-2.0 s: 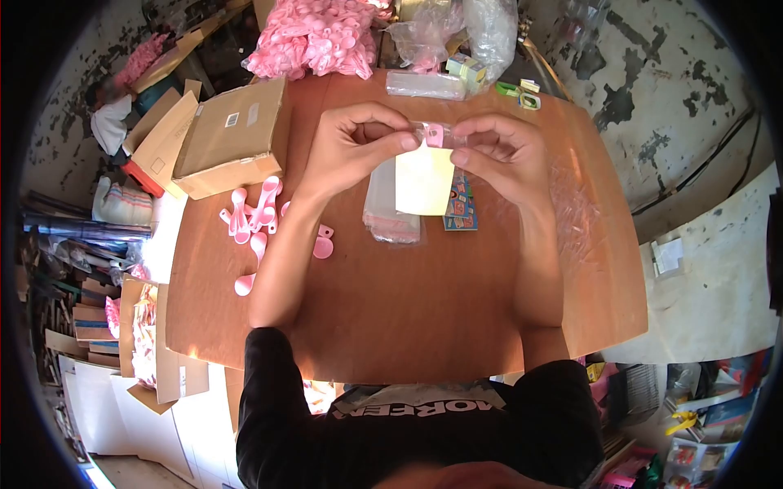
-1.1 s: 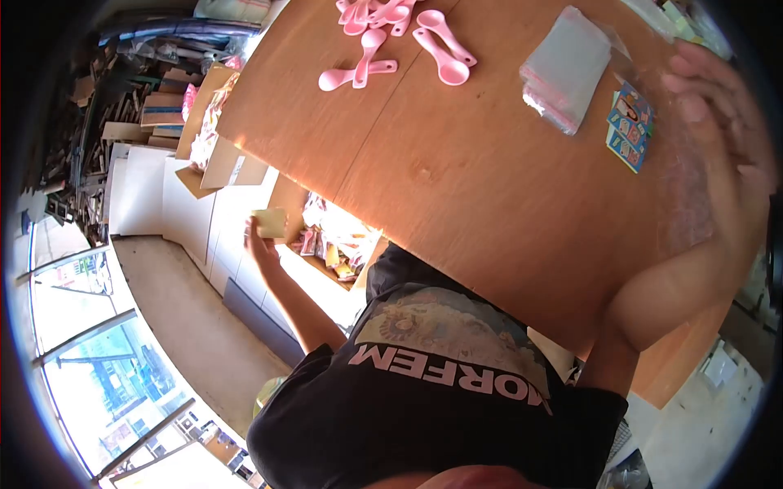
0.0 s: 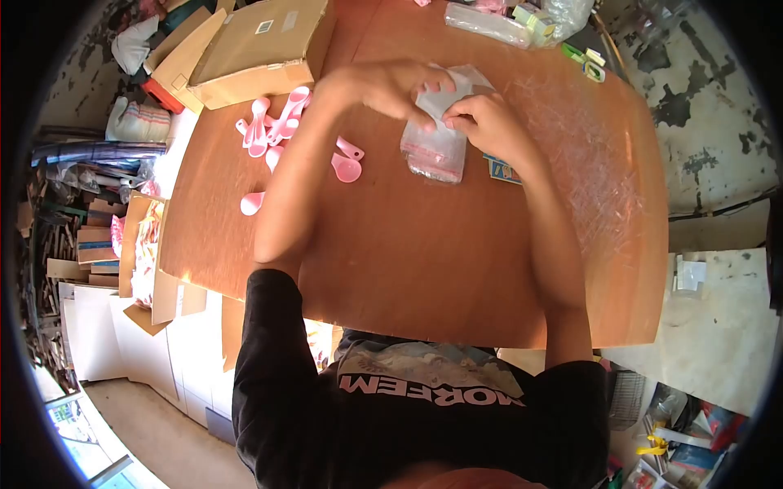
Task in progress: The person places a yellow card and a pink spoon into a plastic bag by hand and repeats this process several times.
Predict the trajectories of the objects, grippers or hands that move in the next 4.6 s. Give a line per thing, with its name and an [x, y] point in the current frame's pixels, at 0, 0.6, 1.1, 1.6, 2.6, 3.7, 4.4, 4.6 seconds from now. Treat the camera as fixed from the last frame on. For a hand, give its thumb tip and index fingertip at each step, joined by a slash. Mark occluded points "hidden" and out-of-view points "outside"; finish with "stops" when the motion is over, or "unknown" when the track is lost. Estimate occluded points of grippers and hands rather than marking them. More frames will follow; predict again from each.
clear plastic bag: [440, 122] [445, 111] [469, 81] [428, 69] [466, 85] [470, 106] [472, 106] [410, 155]
yellow card: hidden hidden [505, 154] [501, 151] [528, 69] [464, 111] [462, 110] [381, 179]
left hand: [426, 119]/[448, 94] [426, 133]/[433, 115] [456, 75]/[464, 74] [435, 27]/[439, 9] [480, 77]/[494, 48] [497, 76]/[506, 50] [498, 109]/[513, 64] [417, 171]/[433, 119]
right hand: [454, 121]/[450, 117] [462, 115]/[457, 113] [499, 84]/[493, 79] [510, 170]/[511, 163] [571, 64]/[571, 58] [512, 82]/[509, 74] [489, 125]/[478, 111] [432, 168]/[414, 157]

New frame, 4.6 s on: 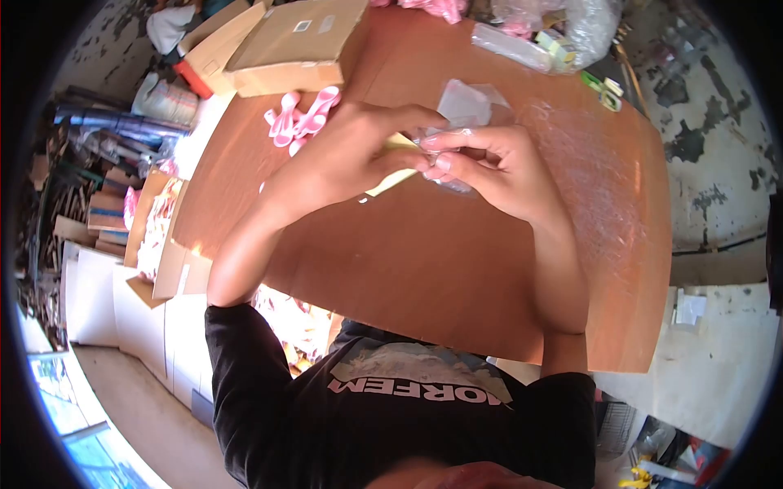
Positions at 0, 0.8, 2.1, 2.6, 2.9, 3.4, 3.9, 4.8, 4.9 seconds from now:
clear plastic bag: [422, 153] [440, 82] [506, 97] [498, 123] [511, 111] [520, 100] [524, 126] [529, 145] [530, 145]
yellow card: [394, 169] [423, 91] [488, 112] [483, 136] [498, 128] [504, 115] [508, 139] [507, 149] [504, 154]
pink spoon: [362, 161] [345, 140] [531, 77] [521, 96] [521, 97] [524, 117] [527, 139] [523, 161] [526, 162]
left hand: [426, 166]/[445, 123] [478, 75]/[491, 41] [531, 102]/[537, 67] [526, 98]/[537, 43] [534, 112]/[536, 25] [538, 99]/[546, 60] [541, 90]/[545, 88] [533, 113]/[553, 104] [531, 115]/[553, 108]
right hand: [441, 166]/[426, 155] [359, 153]/[347, 142] [563, 66]/[581, 42] [529, 80]/[537, 51] [547, 81]/[546, 71] [554, 77]/[554, 71] [568, 88]/[571, 80] [575, 112]/[586, 117] [596, 123]/[598, 114]

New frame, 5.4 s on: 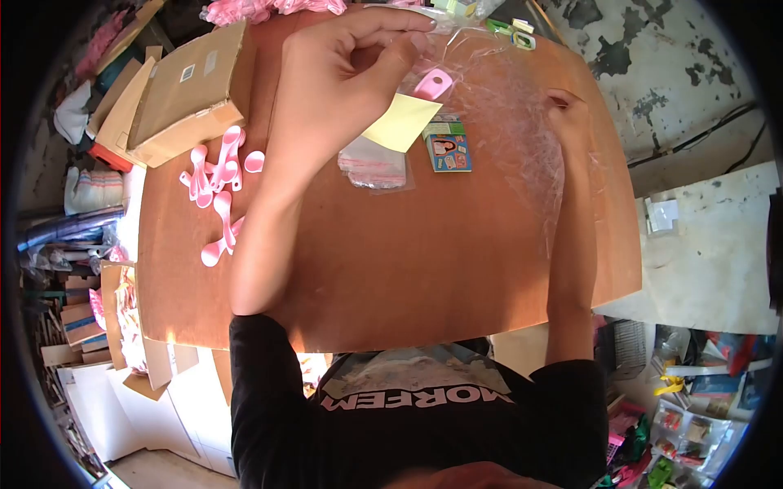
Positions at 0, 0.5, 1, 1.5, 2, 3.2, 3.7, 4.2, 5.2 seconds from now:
clear plastic bag: [422, 92] [422, 81] [434, 73] [437, 69] [437, 76] [408, 104] [411, 100] [411, 93] [117, 404]
yellow card: [401, 122] [411, 107] [422, 92] [434, 89] [436, 92] [407, 115] [409, 112] [408, 107] [127, 404]
pink spoon: [431, 87] [436, 72] [444, 70] [457, 49] [454, 45] [443, 58] [446, 55] [443, 54] hidden
left hand: [421, 49]/[427, 31] [418, 36]/[416, 14] [438, 95]/[436, 33] [451, 70]/[442, 32] [407, 29]/[409, 20] [375, 44]/[391, 30] [360, 42]/[389, 32] [387, 42]/[390, 34] [115, 418]/[99, 402]
right hand: [545, 100]/[547, 91] [435, 41]/[439, 34] [453, 42]/[450, 35] [471, 37]/[464, 33] [471, 34]/[462, 29] [470, 60]/[458, 51] [477, 64]/[462, 56] [464, 76]/[457, 54] [543, 71]/[526, 55]

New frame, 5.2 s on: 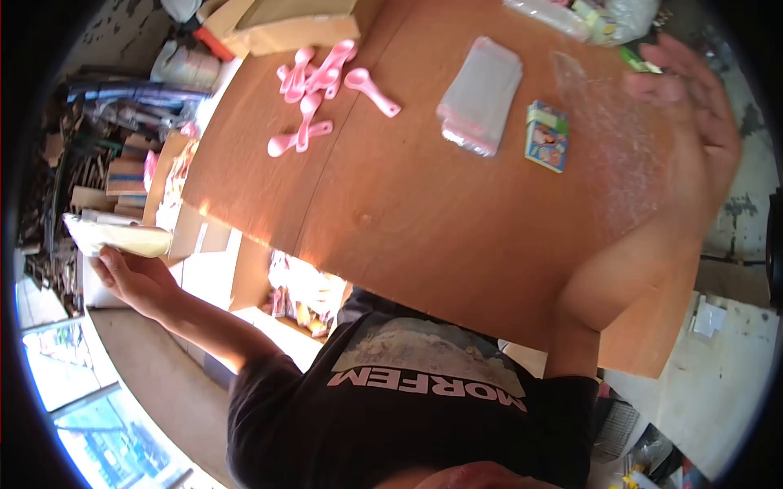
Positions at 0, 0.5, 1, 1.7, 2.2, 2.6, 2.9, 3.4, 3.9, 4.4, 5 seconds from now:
clear plastic bag: [482, 93] [482, 93] [481, 88] [528, 31] outside outside outside [544, 11] [519, 12] [501, 36] outside
yellow card: [547, 137] [547, 137] [547, 137] [547, 137] [547, 137] [546, 131] [543, 124] [586, 0] [560, 25] [488, 67] outside
left hand: [108, 247]/[102, 229] [196, 203]/[171, 204] outside [516, 31]/[534, 15] outside outside outside [507, 1]/outside [517, 12]/outside [535, 15]/[550, 3] outside
right hand: [664, 79]/[651, 60] [514, 61]/[505, 46] [487, 108]/[484, 105] [551, 28]/[551, 25] [537, 157]/[542, 143] [545, 150]/[551, 149] [556, 120]/[564, 117] [634, 5]/outside [600, 12]/[606, 3] [533, 41]/[529, 25] [426, 60]/[430, 51]

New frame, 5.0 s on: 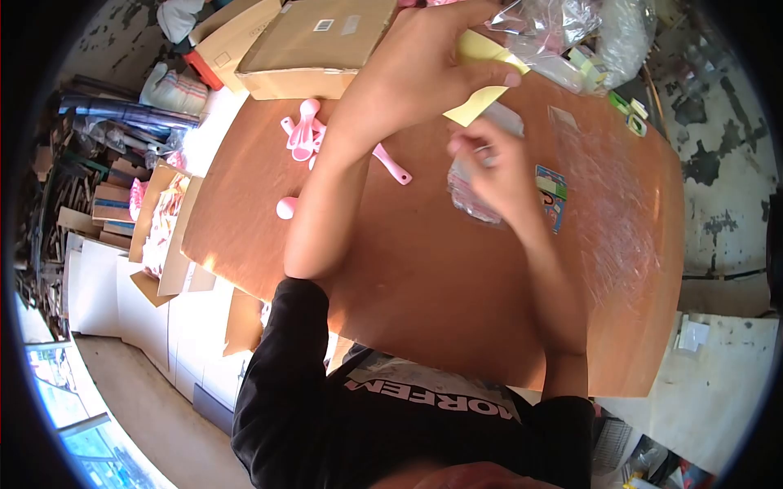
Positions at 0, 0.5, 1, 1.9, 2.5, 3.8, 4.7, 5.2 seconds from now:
clear plastic bag: [495, 61] [506, 53] [539, 109] [575, 139] [561, 166] [557, 146] [577, 156] [580, 133]
yellow card: [485, 78] [483, 73] [520, 116] [565, 146] [547, 190] [536, 162] [573, 175] [572, 155]
pink spoon: [388, 161] [415, 174] [680, 133] [658, 153] [644, 186] [597, 165] [643, 154] [666, 149]
left hand: [515, 62]/[506, 27] [510, 77]/[494, 33] [539, 133]/[554, 89] [587, 125]/[589, 48] [580, 131]/[586, 123] [573, 112]/[573, 99] [588, 145]/[594, 121] [583, 98]/[586, 92]
right hand: [453, 145]/[457, 134] [438, 159]/[443, 152] [688, 140]/[700, 131] [605, 121]/[605, 110] [614, 132]/[617, 117] [634, 186]/[638, 177] [608, 130]/[606, 119] [603, 129]/[598, 116]

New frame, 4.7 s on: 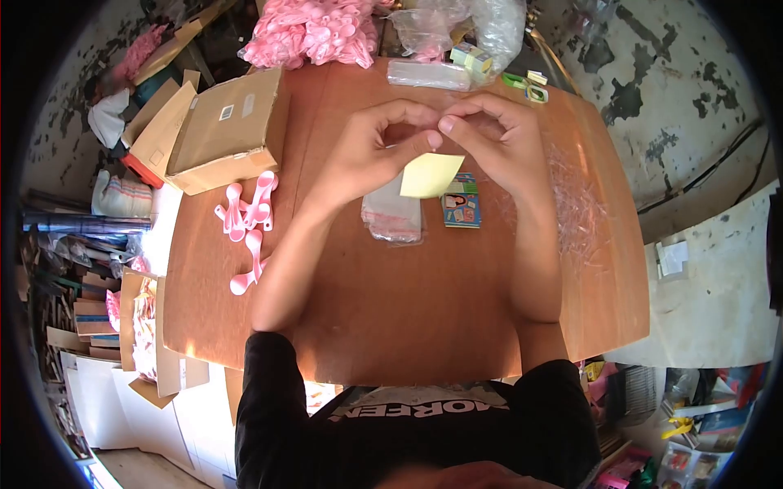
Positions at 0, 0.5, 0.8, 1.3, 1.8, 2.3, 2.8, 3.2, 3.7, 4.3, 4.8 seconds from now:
clear plastic bag: [432, 156] [423, 136] [433, 137] [428, 150] [421, 162] [422, 162] [421, 159] [408, 156] [181, 396] hidden hidden
yellow card: [431, 175] [420, 158] [432, 158] [427, 166] [419, 172] [420, 171] [419, 169] [407, 170] [184, 397] hidden hidden
pink spoon: [408, 133] [413, 123] [420, 118] [414, 114] [411, 118] [412, 121] [412, 122] [401, 115] hidden hidden hidden
left hand: [437, 143]/[441, 118] [410, 106]/[418, 98] [415, 113]/[424, 101] [403, 114]/[412, 93] [396, 114]/[410, 101] [387, 119]/[409, 116] [403, 133]/[412, 115] [413, 150]/[415, 97] [184, 416]/[158, 376] [174, 356]/[152, 335] [382, 134]/[395, 101]
right hand: [447, 120]/[445, 111] [442, 122]/[437, 113] [455, 111]/[451, 104] [462, 106]/[455, 92] [470, 121]/[457, 110] [472, 129]/[452, 121] [469, 138]/[452, 126] [449, 150]/[446, 124] [491, 133]/[483, 99] [394, 182]/[389, 172] [397, 198]/[397, 195]

